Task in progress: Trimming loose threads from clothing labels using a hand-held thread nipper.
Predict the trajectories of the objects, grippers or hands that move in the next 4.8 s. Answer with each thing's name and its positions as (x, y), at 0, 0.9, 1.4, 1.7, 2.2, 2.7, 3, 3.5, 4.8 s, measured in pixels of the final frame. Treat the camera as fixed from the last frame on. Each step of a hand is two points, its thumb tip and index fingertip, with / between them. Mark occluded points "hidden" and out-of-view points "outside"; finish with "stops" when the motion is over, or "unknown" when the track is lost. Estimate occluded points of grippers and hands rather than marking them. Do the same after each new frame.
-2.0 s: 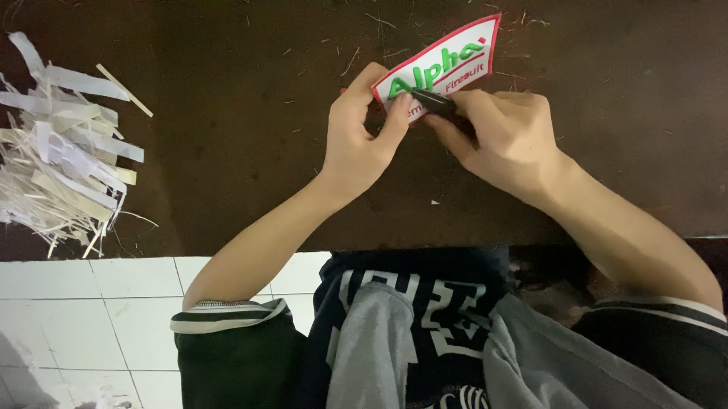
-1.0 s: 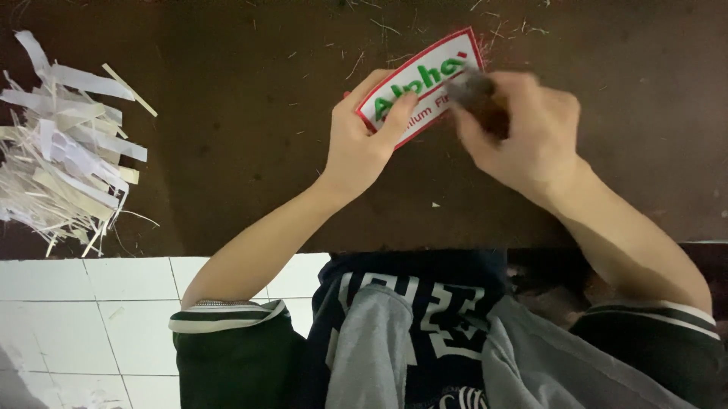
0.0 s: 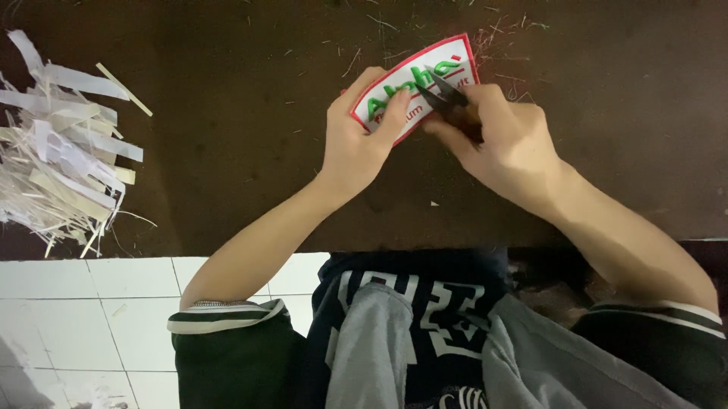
left hand: (407, 93)/(400, 108) (410, 94)/(417, 88) (406, 90)/(406, 101) (408, 93)/(410, 101) (408, 90)/(406, 97) (402, 87)/(411, 83) (411, 90)/(412, 91) (405, 83)/(412, 81) (408, 87)/(414, 86)
right hand: (432, 128)/(469, 98) (441, 115)/(459, 101) (437, 117)/(460, 102) (436, 119)/(460, 107) (439, 114)/(462, 109) (447, 104)/(473, 92) (444, 102)/(469, 90) (445, 111)/(471, 91) (444, 109)/(470, 92)

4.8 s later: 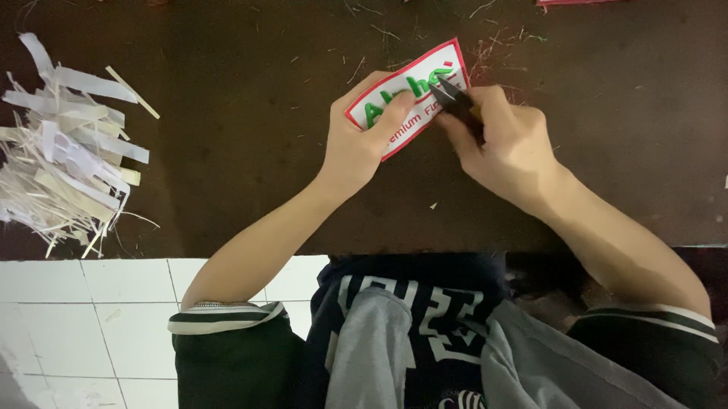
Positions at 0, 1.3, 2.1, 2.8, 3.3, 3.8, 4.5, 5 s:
red-bordered Alpha clothing label: (408, 99) (405, 104) (411, 99) (413, 96) (402, 82) stops
dark metal thread nipper: (462, 107) (456, 112) (548, 64) (516, 72) (474, 101) (470, 102) (470, 107) (463, 110)
left hand: (412, 96)/(417, 95) (414, 94)/(415, 91) (414, 95)/(410, 105) (427, 111)/(429, 116) (406, 88)/(409, 108) (418, 97)/(409, 122) (415, 102)/(414, 112) (419, 102)/(420, 113)
right hand: (444, 118)/(470, 102) (446, 121)/(460, 110) (476, 109)/(502, 48) (468, 83)/(470, 88) (452, 105)/(480, 92) (448, 116)/(482, 99) (450, 119)/(471, 106) (448, 120)/(466, 110)

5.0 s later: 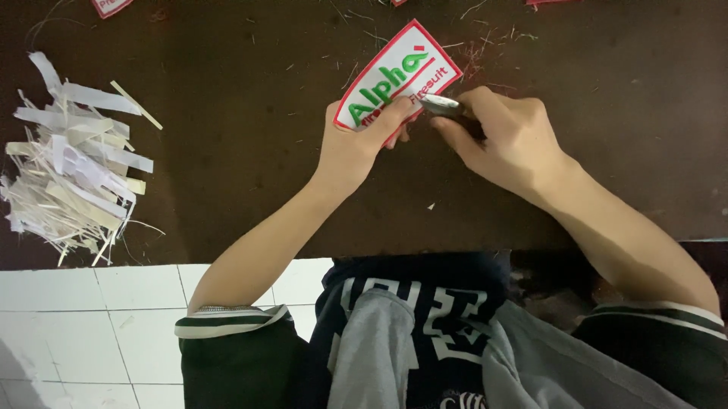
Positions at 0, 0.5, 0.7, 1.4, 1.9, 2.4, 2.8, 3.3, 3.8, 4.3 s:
red-bordered Alpha clothing label: (397, 83) (402, 83) (412, 94) (406, 91) (416, 118) (417, 120) (415, 123) (414, 123) (431, 118) (399, 71)
dark metal thread nipper: (457, 110) (508, 87) (521, 78) (548, 37) (504, 104) (504, 103) (511, 109) (509, 110) (551, 57) (590, 31)
left hand: (411, 103)/(412, 114) (411, 102)/(407, 120) (421, 116)/(423, 118) (411, 106)/(415, 93) (393, 120)/(416, 93) (397, 121)/(416, 95) (398, 117)/(421, 96) (398, 115)/(421, 95) (408, 125)/(429, 97) (374, 88)/(403, 108)
right hand: (443, 121)/(460, 110) (455, 122)/(479, 70) (487, 76)/(486, 91) (511, 41)/(515, 63) (486, 111)/(500, 127) (491, 119)/(493, 124) (490, 132)/(509, 121) (491, 131)/(508, 118) (533, 72)/(525, 68) (568, 12)/(581, 76)

